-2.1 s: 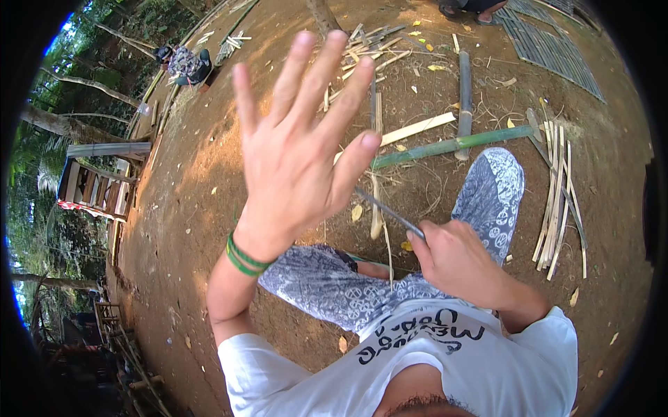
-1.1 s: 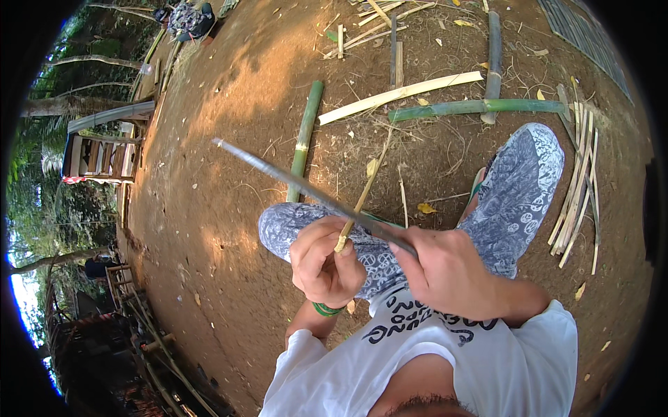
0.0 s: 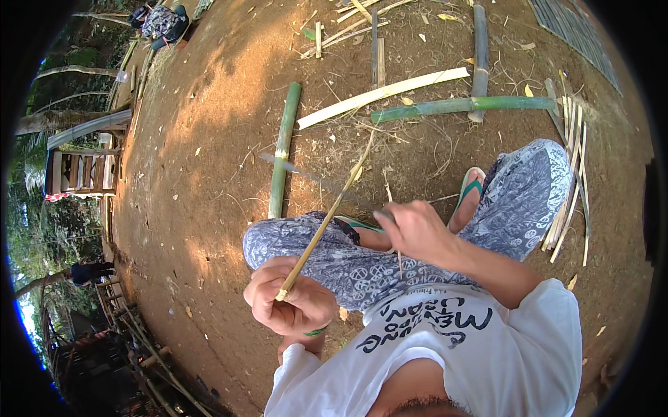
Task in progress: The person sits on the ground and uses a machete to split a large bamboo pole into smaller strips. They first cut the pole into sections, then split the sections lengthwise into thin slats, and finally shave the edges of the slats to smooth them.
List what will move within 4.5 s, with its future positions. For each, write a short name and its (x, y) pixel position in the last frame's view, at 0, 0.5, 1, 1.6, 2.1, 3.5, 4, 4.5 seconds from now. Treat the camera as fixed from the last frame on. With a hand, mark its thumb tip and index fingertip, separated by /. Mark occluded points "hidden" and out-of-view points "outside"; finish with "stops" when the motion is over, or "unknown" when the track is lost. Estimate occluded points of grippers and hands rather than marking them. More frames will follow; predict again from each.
machete with wooden handle: (336, 191) (329, 191) (315, 210) (365, 152) (324, 179) (356, 153) (377, 138) (379, 141)
thin green-backed bamboo slat: (330, 216) (314, 203) (296, 207) (291, 191) (276, 182) (276, 167) (273, 164) (269, 169)
left hand: (290, 293)/(278, 280) (266, 286)/(253, 274) (245, 281)/(231, 272) (227, 268)/(220, 260) (204, 264)/(201, 256) (182, 258)/(181, 245) (178, 254)/(176, 240) (178, 254)/(175, 240)
right hand: (382, 217)/(393, 221) (369, 225)/(376, 224) (367, 216)/(376, 220) (386, 176)/(397, 182) (362, 191)/(374, 198) (377, 162)/(392, 168) (392, 151)/(404, 158) (399, 152)/(409, 156)

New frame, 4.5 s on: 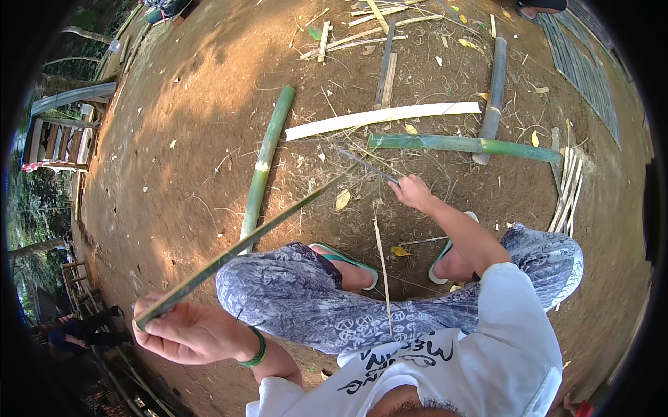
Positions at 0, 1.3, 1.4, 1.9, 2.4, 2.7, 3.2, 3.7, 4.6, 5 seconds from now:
machete with wooden handle: (374, 169) (336, 132) (337, 129) (398, 119) (292, 228) (301, 211) (328, 200) (378, 178) (313, 258) (309, 269)
thin green-backed bamboo slat: (261, 231) (238, 227) (238, 228) (247, 235) (269, 258) (270, 271) (279, 272) (284, 272) (311, 295) (307, 303)
left hand: (149, 328)/(142, 310) (132, 276)/(130, 259) (132, 277)/(130, 260) (138, 294)/(133, 276) (152, 353)/(183, 326) (165, 366)/(198, 330) (173, 380)/(208, 340) (174, 383)/(210, 345) outside/(247, 389) outside/(259, 391)
right hand: (395, 185)/(404, 189) (350, 163)/(349, 162) (353, 160)/(351, 160) (399, 143)/(405, 149) (337, 248)/(350, 250) (345, 242)/(356, 244) (358, 235)/(363, 234) (387, 200)/(393, 207) (365, 284)/(364, 271) (358, 295)/(365, 284)

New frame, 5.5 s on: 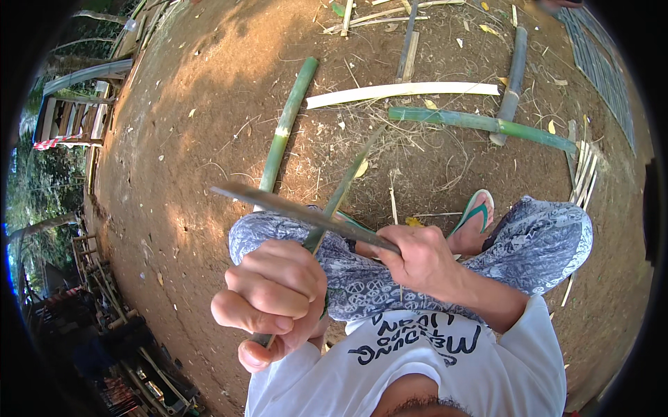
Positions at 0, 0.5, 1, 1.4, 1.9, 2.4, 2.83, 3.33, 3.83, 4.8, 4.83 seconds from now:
machete with wooden handle: (318, 220) (347, 181) (369, 155) (385, 144) (402, 135) (390, 120) (350, 76) outside (491, 17) outside outside
thin green-backed bamboo slat: (324, 221) (320, 217) (320, 208) (319, 201) (315, 191) (229, 203) (225, 44) outside outside (399, 52) (404, 55)
left hand: (252, 361)/(272, 319) (244, 360)/(262, 322) (240, 350)/(256, 314) (226, 341)/(244, 310) (195, 331)/(218, 305) (53, 301)/(84, 302) unknown
right hand: (378, 237)/(385, 238) (383, 218)/(395, 220) (391, 182)/(403, 189) (401, 163)/(411, 171) (415, 151)/(423, 156) (394, 140)/(400, 147) (348, 127)/(352, 121) (428, 3)/(409, 22) (524, 45)/(533, 38) (492, 27)/(501, 26) (492, 30)/(501, 29)

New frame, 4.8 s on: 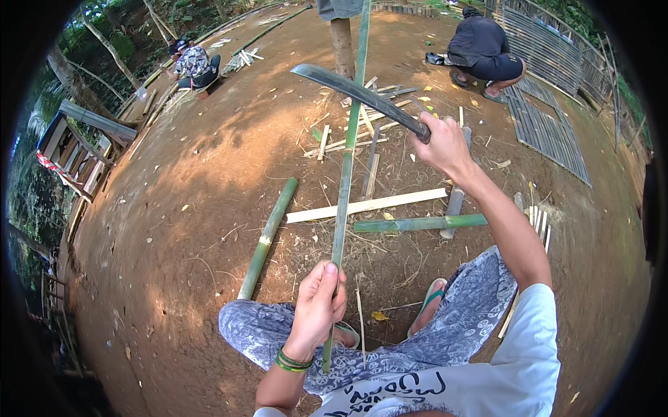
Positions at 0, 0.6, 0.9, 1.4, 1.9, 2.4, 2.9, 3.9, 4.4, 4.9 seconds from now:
machete with wooden handle: (374, 100) (409, 90) (422, 74) (415, 86) (439, 88) (356, 160) (373, 129) (396, 117) (348, 166) (344, 194)
thin green-backed bamboo slat: (345, 182) (349, 207) (367, 209) (378, 206) (379, 214) (365, 193) (345, 212) (321, 239) (338, 235) (341, 232)
left hand: (327, 262)/(341, 277) (313, 318)/(324, 334) (326, 322)/(333, 332) (332, 310)/(337, 318) (345, 252)/(370, 279) (352, 265)/(344, 277) (336, 296)/(329, 306) (314, 297)/(327, 300) (324, 292)/(337, 308) (325, 299)/(337, 316)
right hand: (410, 150)/(416, 147) (438, 128)/(440, 131) (418, 121)/(415, 135) (406, 137)/(409, 144) (411, 133)/(410, 140) (419, 167)/(424, 162) (425, 161)/(426, 161) (430, 157)/(436, 162) (401, 181)/(405, 178) (404, 190)/(408, 189)

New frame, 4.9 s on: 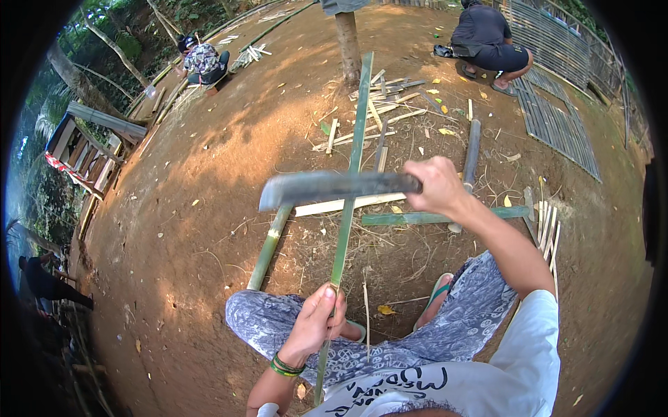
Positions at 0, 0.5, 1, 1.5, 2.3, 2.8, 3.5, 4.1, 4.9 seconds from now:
machete with wooden handle: (350, 186) (347, 206) (423, 94) (417, 93) (371, 127) (398, 115) (368, 154) (467, 75) (417, 55)
thin green-backed bamboo slat: (345, 224) (346, 225) (366, 223) (339, 219) (353, 236) (357, 249) (331, 243) (276, 190) (369, 153)
left hand: (329, 291)/(340, 308) (329, 295)/(339, 312) (332, 316)/(344, 329) (317, 283)/(342, 299) (336, 294)/(348, 312) (335, 310)/(348, 328) (318, 300)/(334, 323) (258, 226)/(291, 247) (370, 181)/(381, 181)
right hand: (410, 182)/(414, 181) (409, 188)/(409, 185) (439, 135)/(446, 141) (422, 145)/(434, 157) (420, 159)/(423, 162) (436, 148)/(439, 151) (425, 166)/(426, 163) (449, 105)/(448, 119) (388, 71)/(380, 66)

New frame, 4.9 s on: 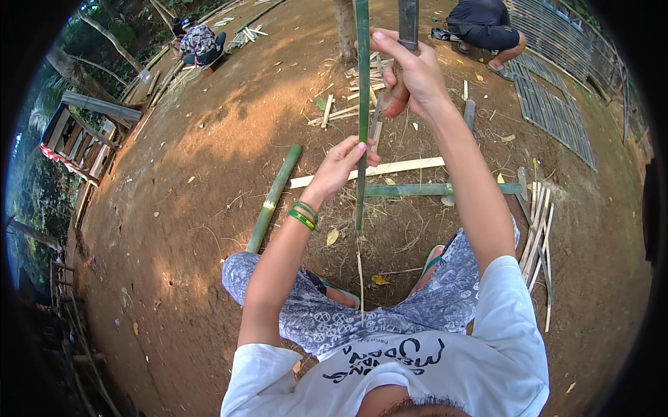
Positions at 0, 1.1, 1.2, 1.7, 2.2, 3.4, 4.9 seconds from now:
machete with wooden handle: (408, 26) (371, 95) (350, 123) (328, 189) (315, 198) (317, 195) (327, 197)
thin green-backed bamboo slat: (363, 115) (282, 150) (300, 195) (333, 246) (336, 248) (340, 244) (348, 248)
left hand: (365, 143)/(376, 144) (263, 147)/(293, 150) (286, 192)/(311, 193) (336, 254)/(344, 246) (339, 258)/(351, 241) (346, 255)/(357, 239) (354, 259)/(356, 249)
right hand: (381, 38)/(375, 36) (363, 180)/(342, 157) (364, 217)/(343, 192) (381, 256)/(346, 239) (379, 261)/(347, 246) (383, 259)/(351, 252) (387, 264)/(358, 247)

